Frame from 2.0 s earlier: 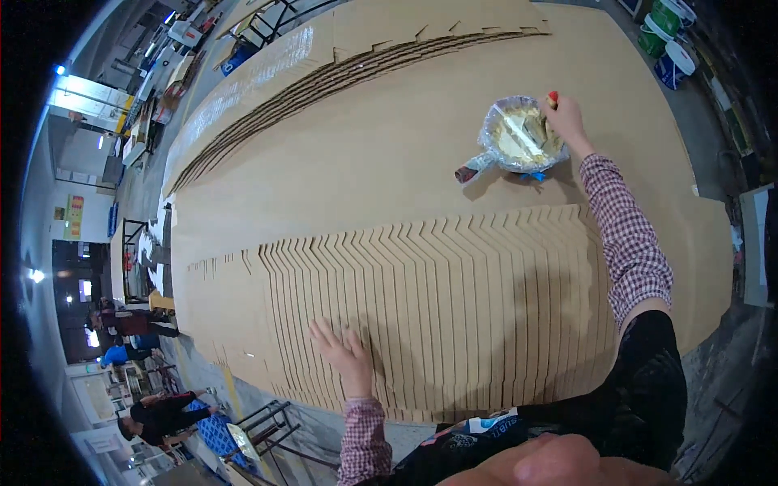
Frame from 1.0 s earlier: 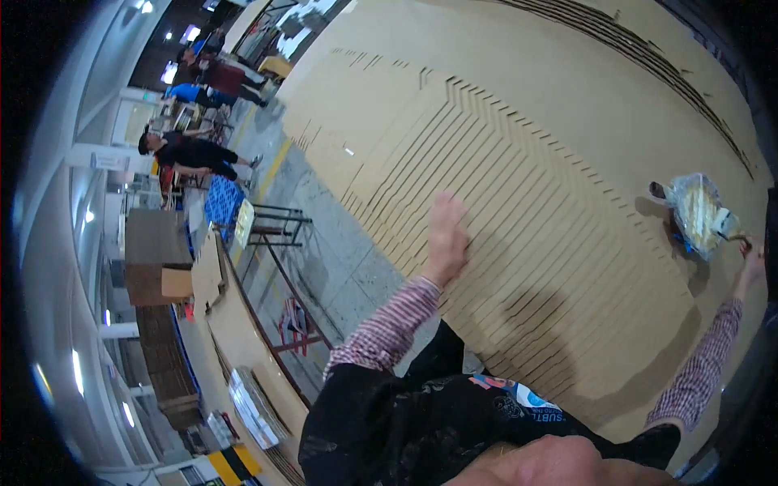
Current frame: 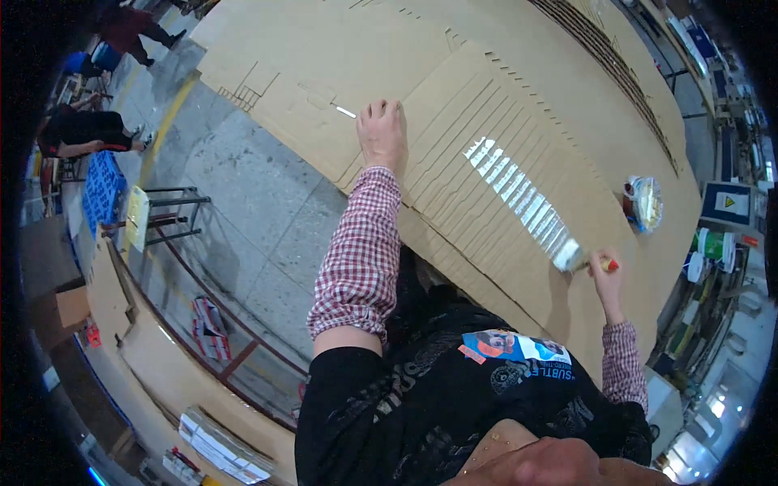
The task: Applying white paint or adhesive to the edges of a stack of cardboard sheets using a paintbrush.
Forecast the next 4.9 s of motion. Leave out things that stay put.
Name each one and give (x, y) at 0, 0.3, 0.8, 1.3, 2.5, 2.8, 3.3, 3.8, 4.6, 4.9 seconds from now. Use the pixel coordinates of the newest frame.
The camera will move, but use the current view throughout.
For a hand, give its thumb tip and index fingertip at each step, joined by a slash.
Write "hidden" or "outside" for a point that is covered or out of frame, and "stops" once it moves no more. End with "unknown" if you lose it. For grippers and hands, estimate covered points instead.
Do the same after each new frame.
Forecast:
paintbrush with red-tipped wooden handle: (583, 260) (528, 125) (550, 182) (531, 203) (484, 158) (481, 141) (509, 174) (484, 145) (522, 130) (527, 117)
left hand: (397, 113)/(395, 103) (404, 109)/(402, 100) (396, 114)/(392, 103) (401, 116)/(400, 105) (410, 121)/(419, 102) (411, 122)/(422, 102) (417, 124)/(425, 102) (414, 122)/(424, 102) (408, 126)/(417, 106) (407, 126)/(415, 106)
right hand: (591, 255)/(594, 259) (539, 117)/(539, 121) (561, 176)/(563, 180) (536, 199)/(544, 203) (484, 158)/(497, 158) (487, 139)/(497, 142) (511, 168)/(518, 170) (488, 143)/(499, 148) (522, 106)/(530, 121) (532, 97)/(536, 111)

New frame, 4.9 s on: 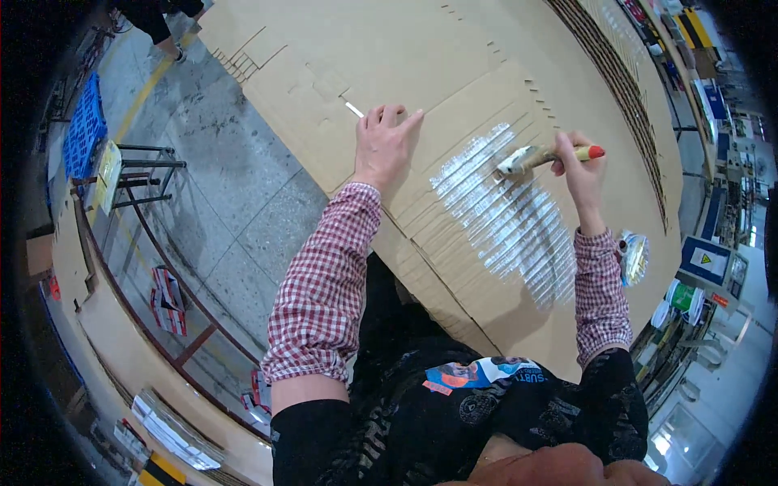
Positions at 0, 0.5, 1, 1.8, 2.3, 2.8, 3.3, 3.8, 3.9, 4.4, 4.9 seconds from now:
paintbrush with red-tipped wooden handle: (545, 157) (549, 130) (557, 123) (534, 131) (548, 156) (568, 160) (585, 200) (597, 242) (579, 217) (526, 182) (477, 175)
left hand: (405, 134)/(420, 114) (401, 134)/(418, 114) (395, 133)/(417, 109) (426, 211)/(396, 187) (425, 211)/(397, 188) unknown
right hand: (557, 136)/(557, 152) (569, 114)/(565, 128) (576, 113)/(572, 126) (544, 119)/(538, 129) (558, 147)/(560, 158) (582, 148)/(578, 156) (598, 190)/(595, 199) (605, 216)/(602, 225) (594, 198)/(589, 208) (529, 170)/(537, 184) (482, 164)/(497, 171)

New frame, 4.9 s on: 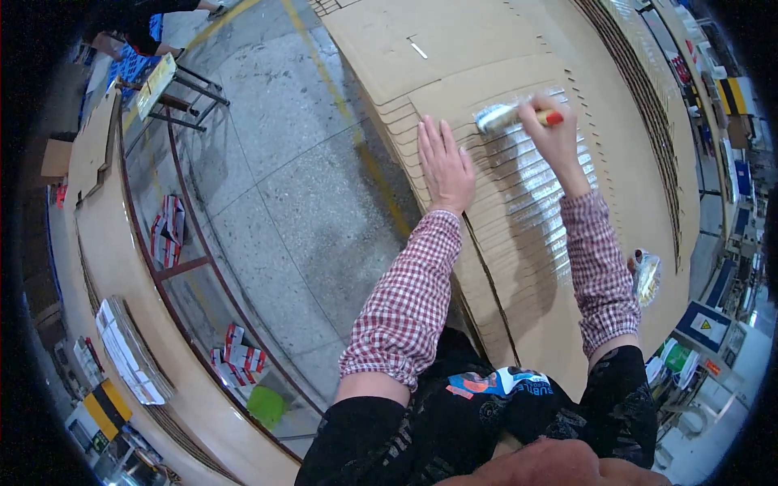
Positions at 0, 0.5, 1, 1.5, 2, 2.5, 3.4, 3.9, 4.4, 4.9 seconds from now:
paintbrush with red-tipped wooden handle: (517, 117) (538, 189) (555, 249) (566, 294) (585, 250) (604, 267) (646, 222) (612, 236) (619, 247) (589, 161)
right hand: (523, 106)/(534, 117) (543, 184)/(551, 190) (562, 242)/(569, 248) (574, 280)/(577, 283) (594, 215)/(596, 228) (617, 251)/(614, 262) (666, 226)/(659, 218) (625, 221)/(620, 225) (632, 230)/(627, 236) (604, 150)/(600, 152)

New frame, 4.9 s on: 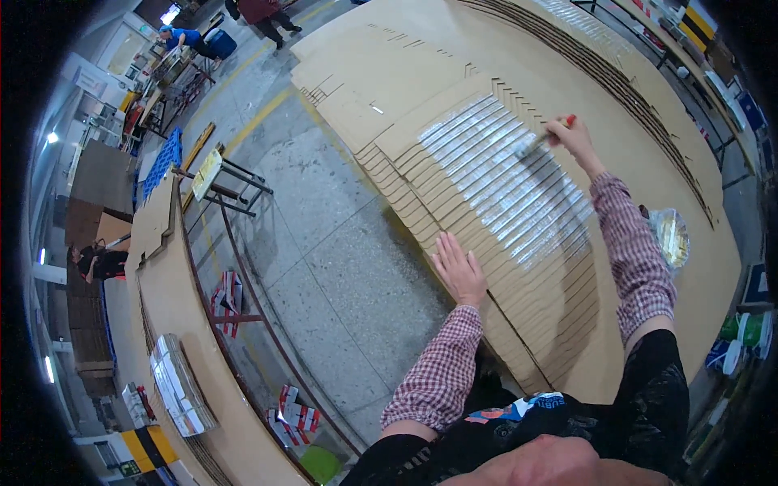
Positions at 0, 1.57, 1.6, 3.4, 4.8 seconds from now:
paintbrush with red-tipped wooden handle: (542, 139) (674, 235) (673, 235) (612, 269) (563, 257)
left hand: (471, 252)/(448, 234) (425, 253)/(400, 239) (423, 255)/(397, 241) (495, 275)/(465, 261) (506, 279)/(479, 262)
right hand: (549, 123)/(548, 127) (689, 227)/(686, 228) (687, 226)/(684, 227) (620, 256)/(619, 266) (565, 253)/(571, 255)

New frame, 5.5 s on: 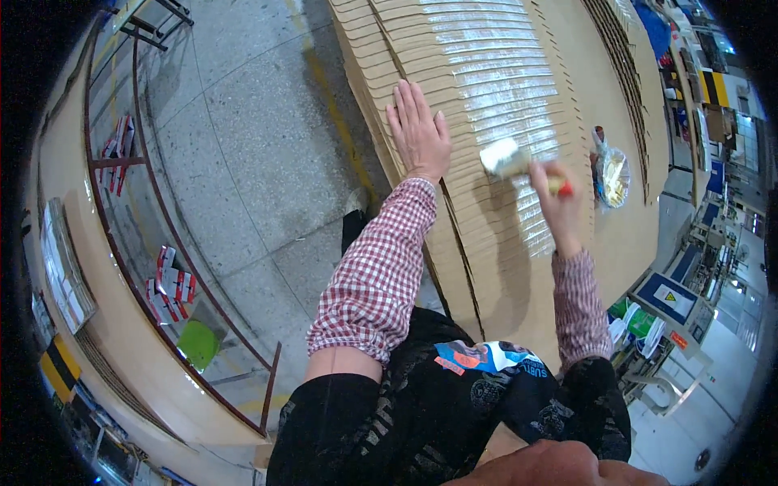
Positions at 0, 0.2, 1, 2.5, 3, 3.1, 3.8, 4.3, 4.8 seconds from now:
paintbrush with red-tipped wooden handle: (525, 168) (546, 224) (499, 48) (583, 207) (575, 85) (567, 87) (583, 178) (581, 204) (538, 96)
left hand: (442, 114)/(413, 84) (440, 111)/(409, 83) (444, 139)/(422, 107) (435, 137)/(405, 105) (439, 140)/(411, 108) (440, 139)/(412, 107) (433, 138)/(407, 106) (445, 172)/(421, 140) (446, 166)/(425, 136)
right hand: (534, 170)/(538, 173) (552, 221)/(555, 225) (503, 34)/(505, 45) (602, 195)/(596, 199) (592, 75)/(580, 79) (585, 78)/(574, 87) (599, 169)/(590, 176) (596, 198)/(588, 207) (544, 85)/(542, 95)

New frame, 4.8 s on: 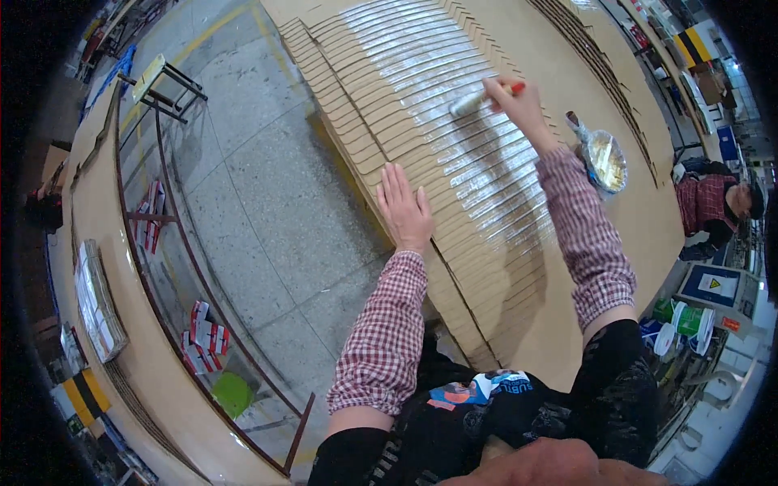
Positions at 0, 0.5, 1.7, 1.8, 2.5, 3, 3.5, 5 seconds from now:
paintbrush with red-tipped wooden handle: (485, 97) (496, 106) (540, 282) (550, 242) (559, 205) (543, 145) (512, 66) (488, 58)
left hand: (422, 189)/(395, 165) (426, 184)/(397, 161) (424, 187)/(393, 164) (417, 188)/(388, 165) (414, 192)/(390, 171) (415, 192)/(393, 169) (414, 194)/(391, 172) (406, 198)/(386, 175)
right hand: (485, 84)/(490, 95) (498, 86)/(502, 104) (548, 269)/(551, 273) (557, 237)/(557, 245) (570, 194)/(567, 205) (553, 133)/(550, 143) (522, 55)/(516, 62) (497, 44)/(493, 50)

